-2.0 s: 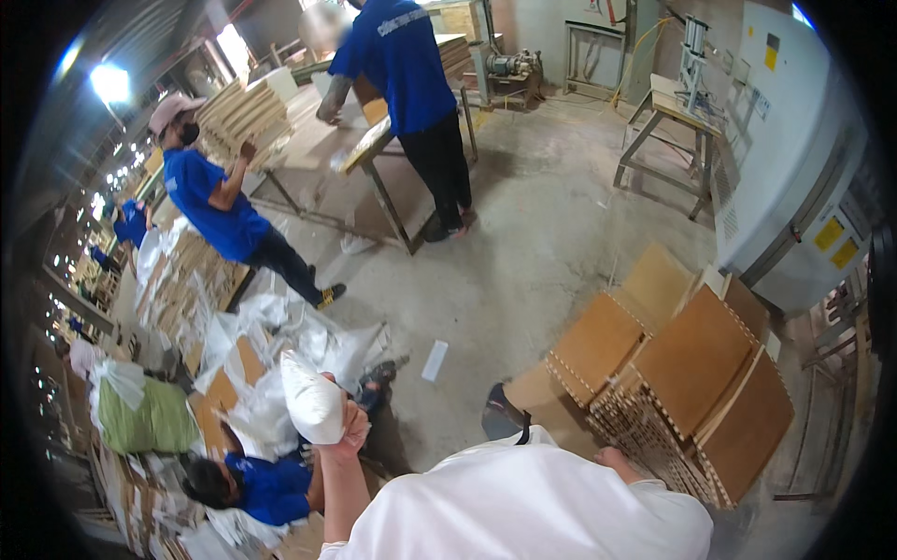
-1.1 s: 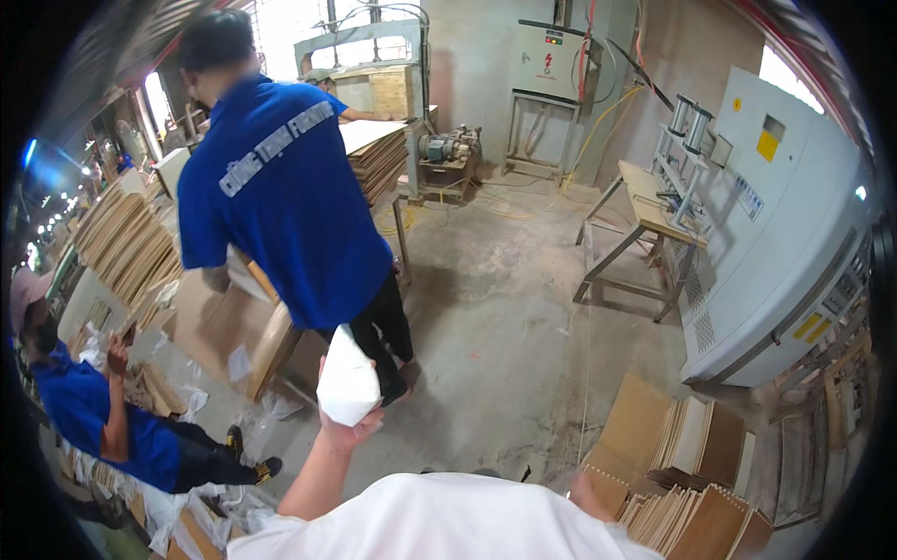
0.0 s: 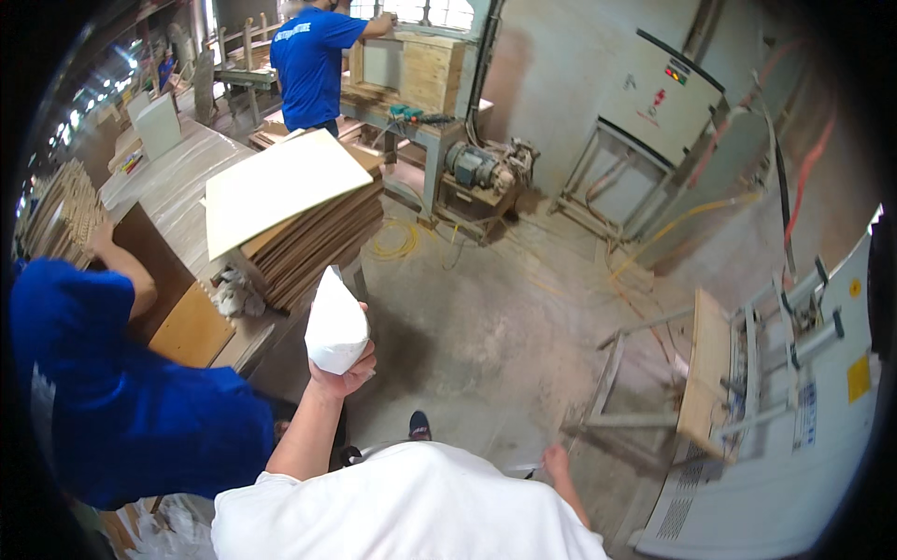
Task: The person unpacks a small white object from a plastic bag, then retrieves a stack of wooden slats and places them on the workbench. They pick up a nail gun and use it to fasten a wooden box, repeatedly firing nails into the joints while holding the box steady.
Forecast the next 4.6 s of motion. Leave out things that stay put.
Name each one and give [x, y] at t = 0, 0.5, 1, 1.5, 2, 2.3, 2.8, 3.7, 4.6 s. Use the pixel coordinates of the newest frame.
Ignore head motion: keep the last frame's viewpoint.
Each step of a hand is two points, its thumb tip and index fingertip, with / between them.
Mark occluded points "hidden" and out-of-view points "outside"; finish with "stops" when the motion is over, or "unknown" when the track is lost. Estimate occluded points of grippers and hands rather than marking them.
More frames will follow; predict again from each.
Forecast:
white filled plastic pouch: [336, 323] [428, 154] [408, 133] [380, 130] [347, 107] [334, 124] [295, 137] [245, 151] [224, 131]
clear empty plastic bag: [521, 465] [506, 360] [489, 267] [474, 198] [409, 158] [355, 142] hidden hidden hidden
left hand: [321, 311]/[364, 305] [428, 151]/[451, 142] [403, 133]/[416, 123] [373, 132]/[382, 122] [329, 115]/[342, 103] [320, 132]/[329, 125] [291, 141]/[292, 143] [247, 147]/[247, 157] [214, 135]/[222, 136]
right hand: [546, 449]/[544, 449] [567, 389]/[565, 393] [549, 223]/[546, 222] [479, 184]/[475, 187] [408, 147]/[407, 149] [352, 132]/[353, 135] [298, 127]/[295, 131] [256, 163]/[258, 164] [281, 137]/[285, 139]

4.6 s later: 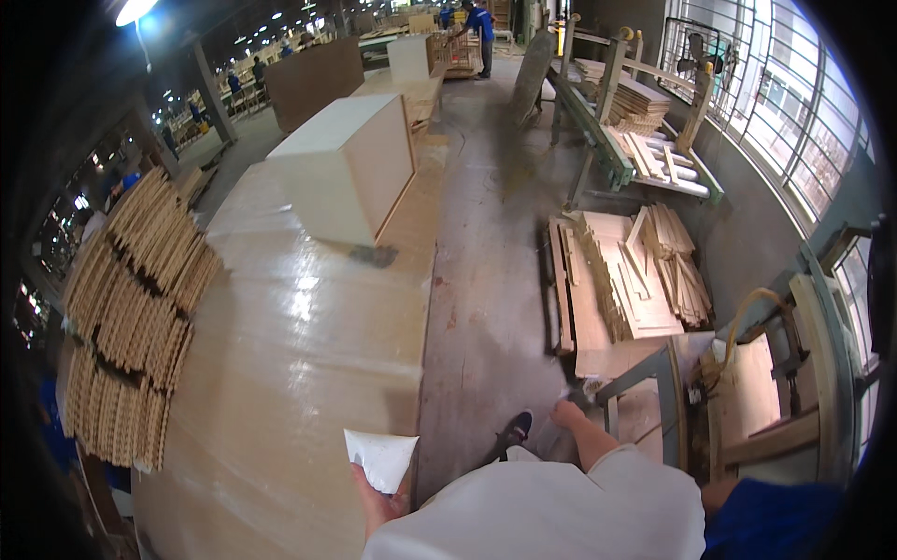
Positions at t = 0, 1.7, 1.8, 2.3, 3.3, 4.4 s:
white filled plastic pouch: [381, 459] [420, 143] stops
clear empty plastic bag: hidden [554, 162] [542, 147] [439, 118] [449, 117] [473, 123]
left hand: [345, 463]/[375, 452] [413, 143]/[412, 154] [413, 144]/[411, 155] [424, 118]/[424, 124] [452, 125]/[454, 127] [475, 126]/[474, 127]
right hand: [549, 413]/[554, 413] [545, 152]/[548, 155] [535, 142]/[538, 144] [448, 113]/[447, 116] [436, 112]/[437, 112] [463, 121]/[466, 120]

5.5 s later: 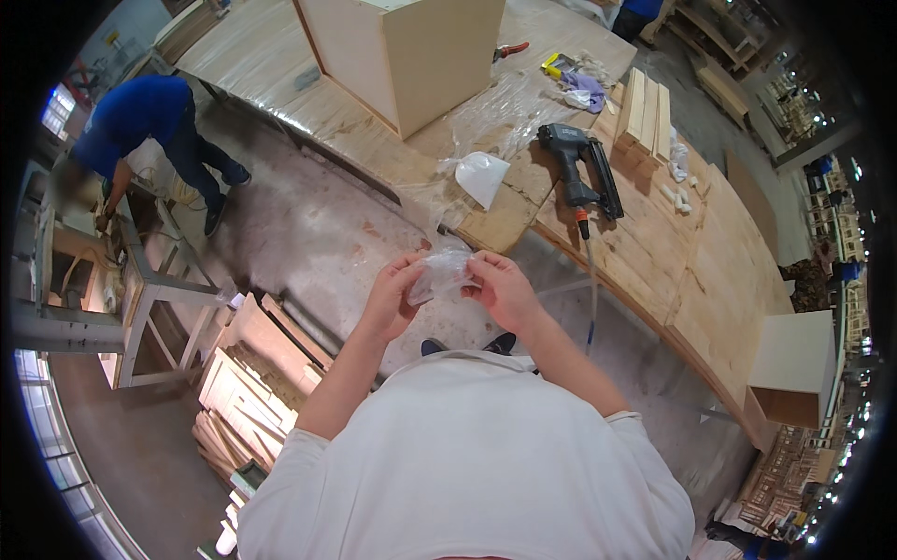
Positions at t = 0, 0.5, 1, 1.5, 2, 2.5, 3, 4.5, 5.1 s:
clear empty plastic bag: [443, 273] [454, 255] [452, 298] [466, 337] [512, 190] [526, 146] [552, 174] [550, 158] [558, 154]
gray pneumatic nail gun: [577, 165] [577, 165] [577, 165] [577, 165] [585, 157] [609, 189] [653, 233] stops
left hand: [419, 265]/[423, 262] [422, 273]/[423, 250] [445, 299]/[441, 285] [461, 279]/[459, 295] [485, 169]/[483, 177] [528, 177]/[533, 169] [524, 154]/[521, 146] [532, 120]/[532, 131] [538, 117]/[541, 127]
right hand: [470, 269]/[468, 264] [488, 260]/[494, 239] [474, 307]/[469, 300] [495, 327]/[472, 341] [558, 187]/[572, 162] [604, 220]/[607, 186] [620, 214]/[621, 199] [559, 176]/[574, 169] [571, 159]/[564, 150]

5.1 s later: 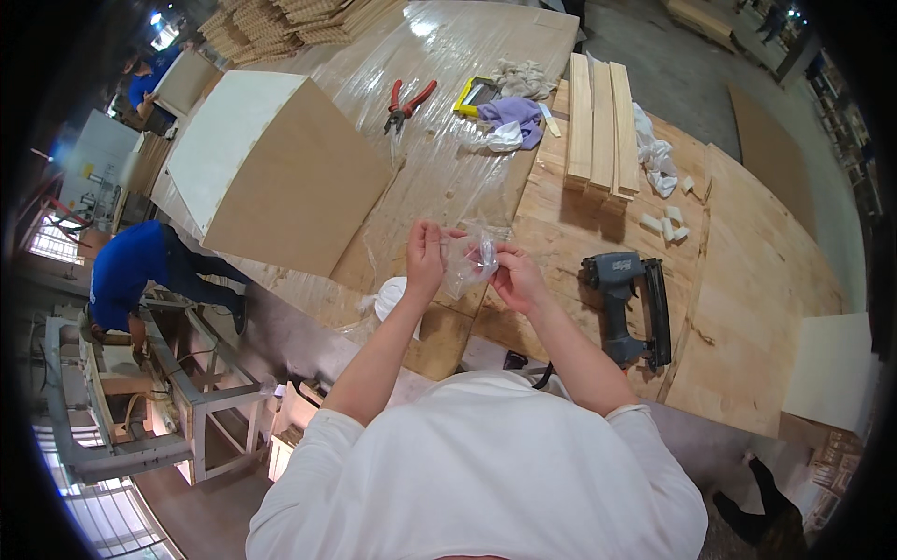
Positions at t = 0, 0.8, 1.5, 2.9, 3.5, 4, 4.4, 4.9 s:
white filled plastic pouch: [392, 298] [392, 298] [392, 298] [409, 304] [379, 342] [390, 380] [449, 382] [498, 376]
clear empty plastic bag: [471, 258] [457, 248] [462, 246] [467, 264] [438, 280] stops
left hand: [433, 221]/[441, 231] [424, 208]/[426, 213] [413, 204]/[416, 214] [412, 293]/[392, 278] [389, 334]/[377, 322] [401, 368]/[398, 336] [447, 363]/[467, 351] [491, 363]/[505, 353]
right hand: [490, 254]/[480, 246] [479, 233]/[470, 230] [481, 248]/[462, 228] [470, 217]/[463, 213] [391, 310]/[396, 297] [387, 349]/[392, 341] [451, 243]/[453, 240] [547, 123]/[558, 118]

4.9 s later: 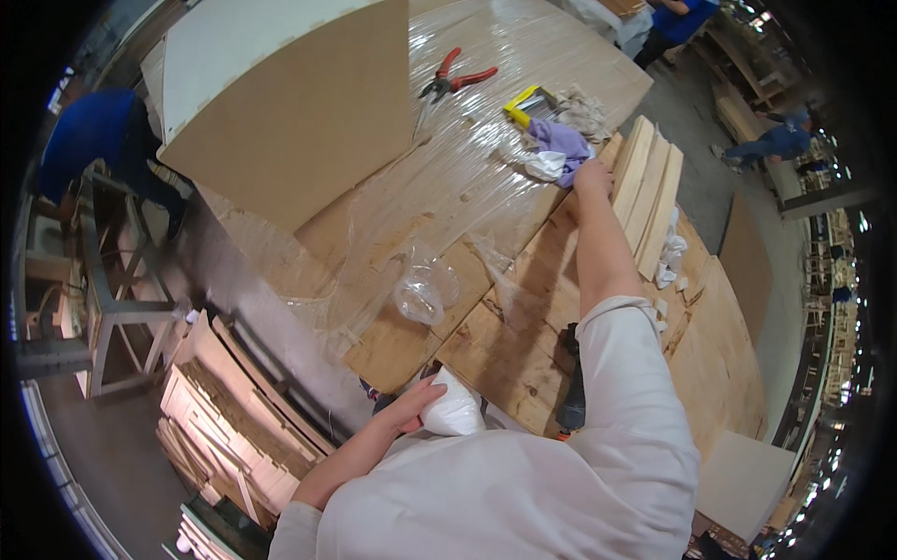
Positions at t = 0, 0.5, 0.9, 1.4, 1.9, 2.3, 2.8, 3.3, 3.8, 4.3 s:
white filled plastic pouch: [451, 406] [448, 414] [440, 415] [440, 413] [465, 402] [454, 391] [448, 390] stops
small knife with pale handle: [598, 165] [601, 162] [608, 167] [587, 237] [549, 332] [497, 367] [495, 358] [480, 386] [475, 379] [486, 390]
left hand: [445, 388]/[459, 380] [451, 398]/[461, 394] [438, 402]/[449, 397] [439, 399]/[447, 393] [470, 380]/[475, 383] [467, 359]/[465, 369] [465, 357]/[464, 369] stops
right hand: [587, 165]/[597, 165] [584, 167]/[595, 169] [591, 168]/[604, 170] [587, 169]/[593, 174] [545, 352]/[549, 352] [513, 381]/[519, 376] [504, 383]/[503, 357] [502, 394]/[490, 377] [501, 392]/[481, 378] [508, 399]/[492, 383]

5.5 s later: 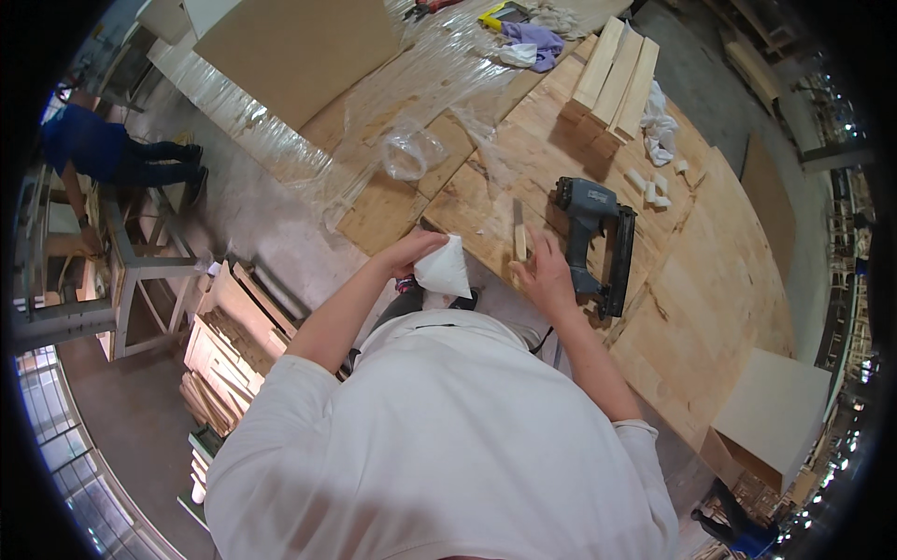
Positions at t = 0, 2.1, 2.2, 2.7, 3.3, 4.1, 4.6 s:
white filled plastic pouch: [443, 269] [414, 167] [408, 171] [404, 172] [392, 157] [389, 150] [388, 149]
clear empty plastic bag: [409, 153] [398, 174] [397, 176] [387, 172] stops
small knife with pale handle: [520, 234] [483, 200] [483, 200] [483, 200] [483, 200] hidden hidden
left hand: [447, 237]/[453, 244] [396, 166]/[401, 175] [392, 170]/[403, 175] [392, 189]/[396, 148] [390, 187]/[398, 159] [386, 165]/[389, 151] [385, 171]/[389, 167]
right hand: [521, 261]/[527, 228] [413, 158]/[426, 145] [409, 159]/[423, 142] [402, 150]/[418, 147] [383, 138]/[400, 131] [383, 125]/[400, 115] [379, 122]/[391, 119]

